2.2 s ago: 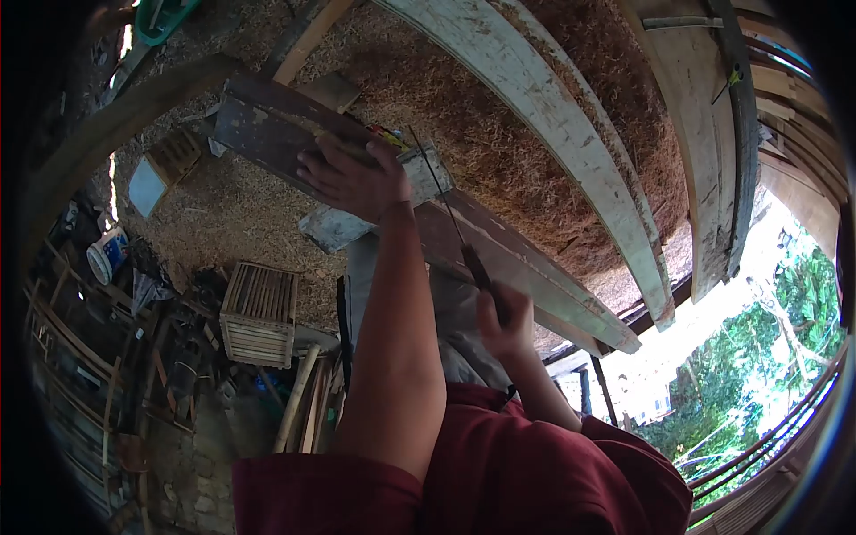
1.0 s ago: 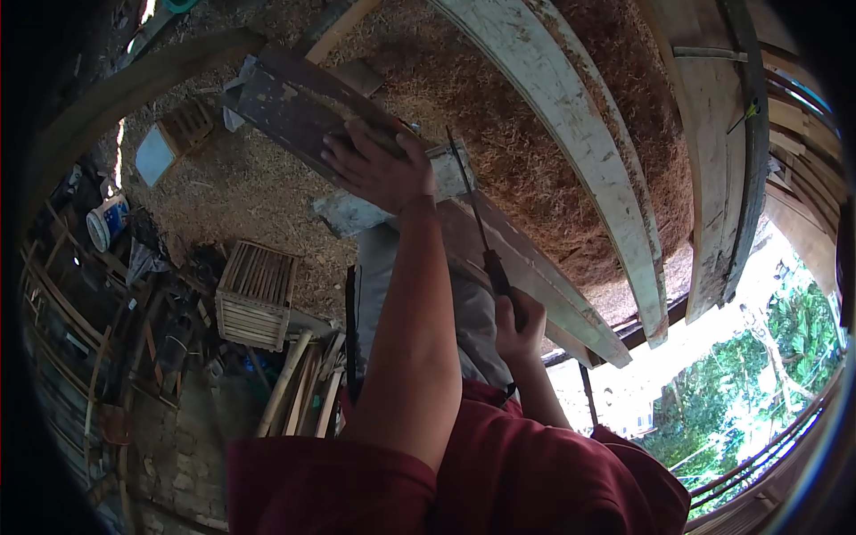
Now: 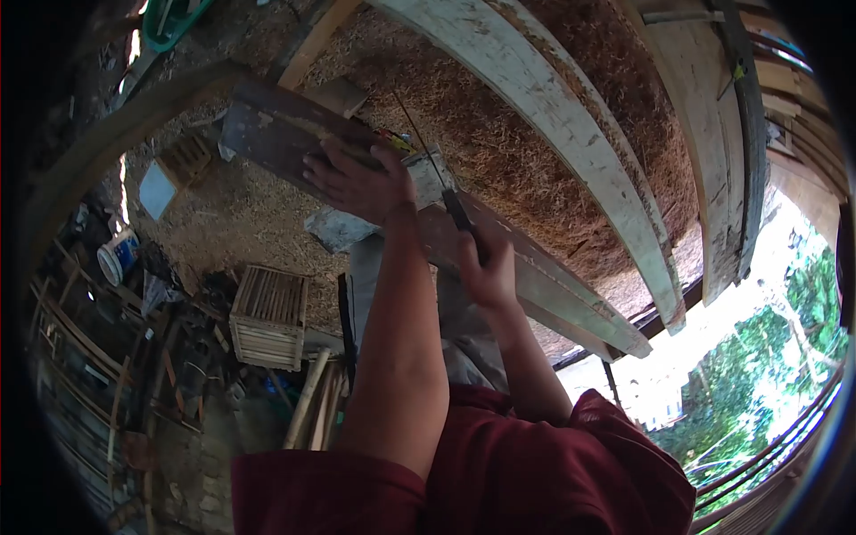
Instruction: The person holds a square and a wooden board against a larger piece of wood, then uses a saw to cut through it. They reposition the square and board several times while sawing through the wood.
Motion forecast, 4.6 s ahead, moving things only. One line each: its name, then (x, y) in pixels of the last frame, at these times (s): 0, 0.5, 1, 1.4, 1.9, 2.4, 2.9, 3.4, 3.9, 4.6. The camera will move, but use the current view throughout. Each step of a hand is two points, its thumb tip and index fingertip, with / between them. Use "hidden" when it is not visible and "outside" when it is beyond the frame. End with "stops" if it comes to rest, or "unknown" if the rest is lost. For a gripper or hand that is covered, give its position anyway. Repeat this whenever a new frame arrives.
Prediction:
hand saw with dark handle: (443, 183) (460, 239) (458, 222) (448, 198) (445, 188) (465, 246) (452, 205) (438, 174) (454, 214) (441, 182)
right hand: (461, 237)/(465, 251) (476, 304)/(482, 315) (476, 283)/(480, 296) (465, 260)/(472, 275) (463, 246)/(465, 256) (482, 313)/(487, 322) (472, 273)/(477, 283) (460, 245)/(465, 253) (470, 276)/(475, 287) (459, 241)/(462, 253)

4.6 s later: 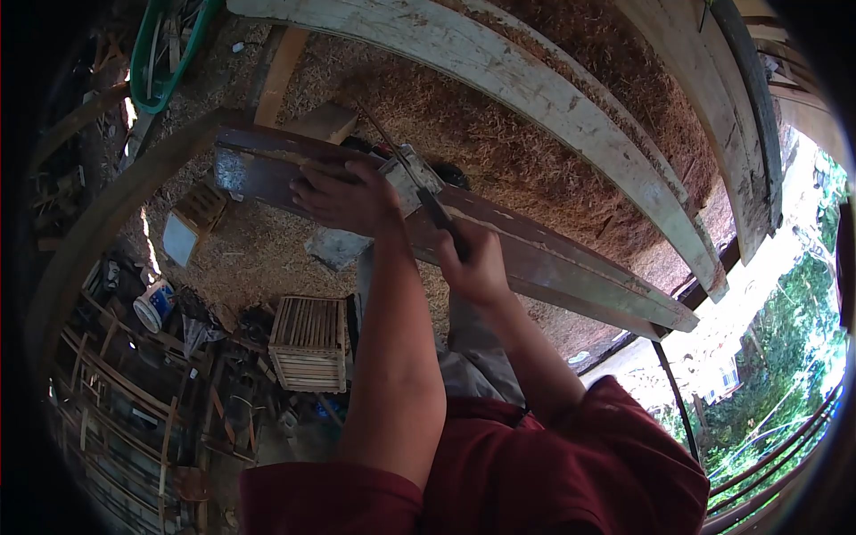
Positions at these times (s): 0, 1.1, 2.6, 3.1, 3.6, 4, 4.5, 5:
hand saw with dark handle: (415, 181) (424, 199) (431, 190) (431, 195) (502, 187) (512, 215) (480, 222) (459, 217)
short white-painted board: (374, 210) (375, 214) (364, 216) (365, 219) (368, 213) (369, 219) (367, 202) (362, 222)
left hand: (347, 162)/(301, 172) (348, 162)/(301, 173) (365, 157)/(316, 153) (360, 157)/(312, 152) (370, 157)/(324, 146) (418, 219)/(379, 188) (411, 183)/(349, 166) (381, 188)/(325, 181)
right hand: (444, 237)/(452, 249) (451, 259)/(460, 266) (455, 239)/(450, 248) (450, 252)/(451, 250) (505, 264)/(501, 265) (525, 279)/(533, 286) (509, 286)/(519, 282) (490, 278)/(509, 281)

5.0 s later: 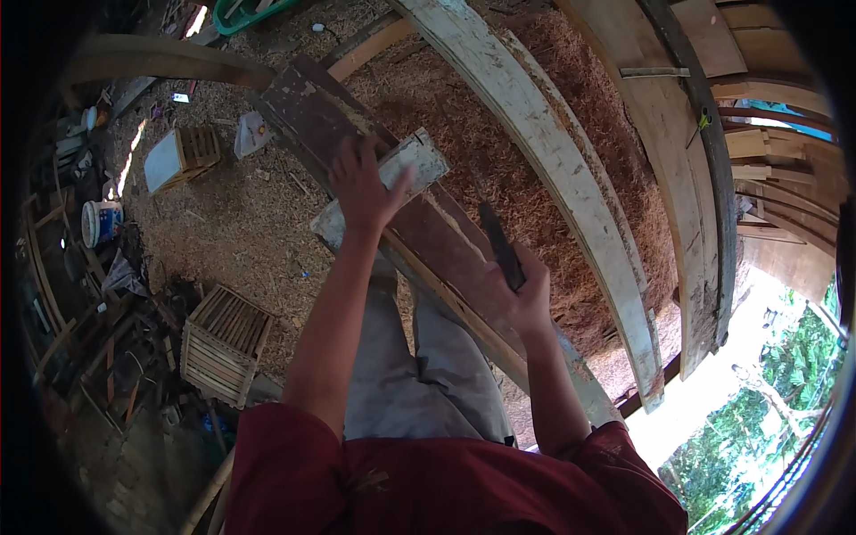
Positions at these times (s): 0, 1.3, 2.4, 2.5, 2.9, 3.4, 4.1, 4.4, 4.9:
hand saw with dark handle: (483, 198) (447, 163) (433, 147) (435, 149) (426, 143) (435, 149) (447, 161) (433, 149) (462, 185)
short white-painted board: (380, 189) (376, 191) (368, 179) (367, 177) (374, 173) (379, 173) (381, 175) (374, 176) (370, 174)
left hand: (413, 166)/(369, 138) (366, 121)/(328, 115) (364, 133)/(329, 117) stops
right hand: (491, 262)/(505, 274) (492, 207)/(499, 200) (462, 189)/(478, 207) (468, 193)/(483, 213) (453, 180)/(469, 197) (462, 193)/(479, 209) (478, 215)/(495, 231) (462, 188)/(477, 208) (496, 232)/(509, 248)

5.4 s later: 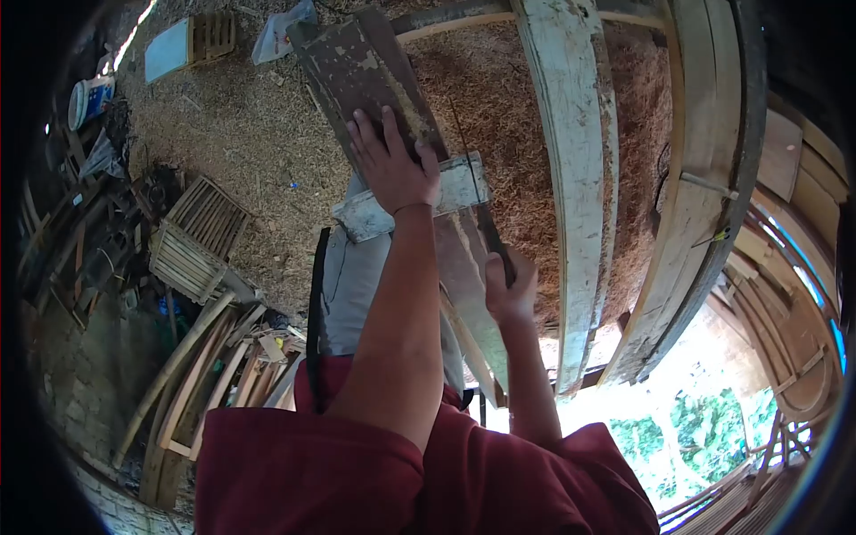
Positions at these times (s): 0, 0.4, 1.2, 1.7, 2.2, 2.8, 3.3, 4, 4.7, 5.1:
hand saw with dark handle: (479, 199) (486, 207) (490, 233) (490, 240) (481, 197) (491, 232) (487, 208) (486, 209) (484, 197) (484, 202)
right hand: (498, 267)/(498, 281) (500, 259)/(500, 274) (505, 292)/(507, 305) (500, 305)/(504, 315) (493, 261)/(495, 272) (506, 295)/(504, 305) (502, 270)/(507, 289) (502, 280)/(503, 291) (498, 271)/(500, 281) (495, 274)/(498, 286)

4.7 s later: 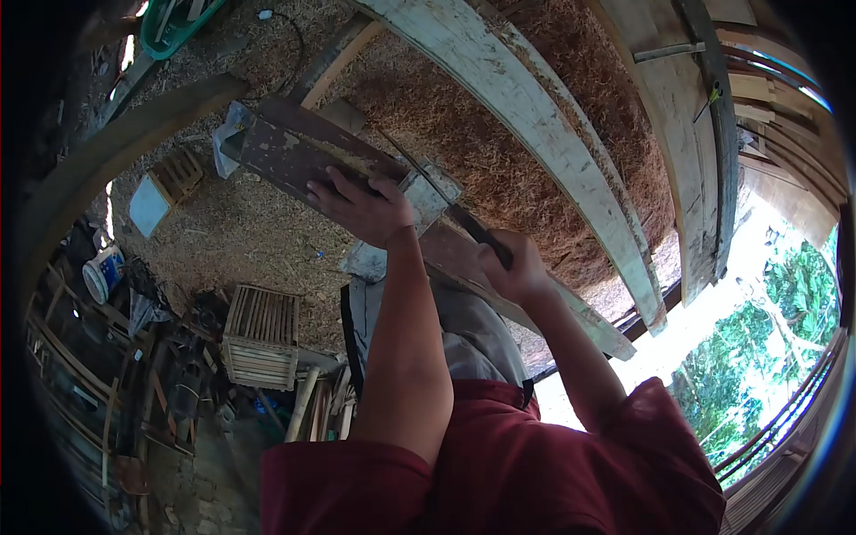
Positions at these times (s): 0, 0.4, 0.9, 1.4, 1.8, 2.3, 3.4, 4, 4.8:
hand saw with dark handle: (443, 195) (444, 200) (478, 233) (443, 198) (444, 197) (478, 232) (460, 216) (481, 237) (475, 231)
right hand: (489, 255)/(499, 262) (489, 259)/(499, 268) (513, 286)/(523, 290) (487, 261)/(497, 266) (492, 253)/(503, 264) (522, 294)/(532, 298) (498, 269)/(510, 280) (514, 287)/(519, 293) (517, 275)/(501, 244)

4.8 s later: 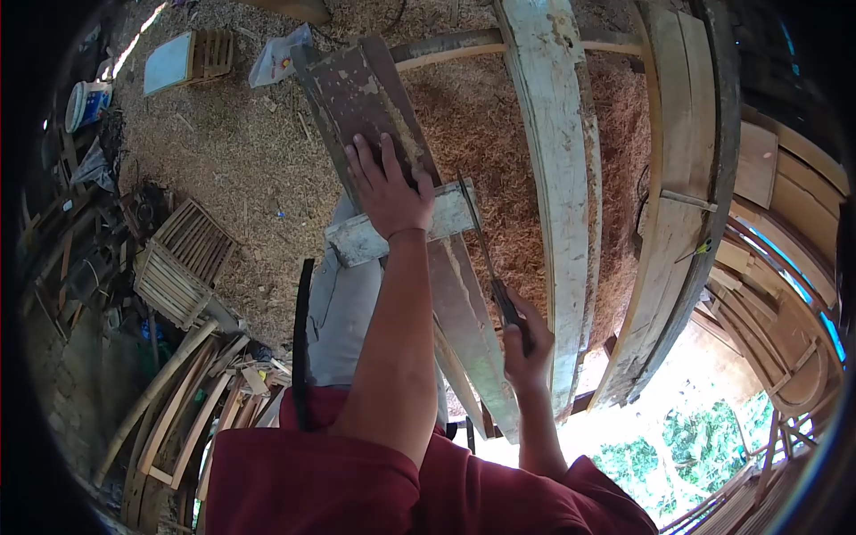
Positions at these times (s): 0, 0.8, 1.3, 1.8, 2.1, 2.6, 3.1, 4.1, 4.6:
hand saw with dark handle: (488, 263) (477, 227) (490, 266) (490, 255) (491, 270) (485, 228) (495, 277) (497, 280) (493, 231)
short white-painted board: (403, 223) (414, 222) stops
right hand: (507, 318)/(506, 285) (493, 287)/(492, 253) (498, 324)/(506, 293) (493, 303)/(503, 270) (498, 331)/(506, 299) (496, 297)/(501, 264) (499, 330)/(508, 299) (506, 334)/(512, 305) (496, 295)/(506, 265)

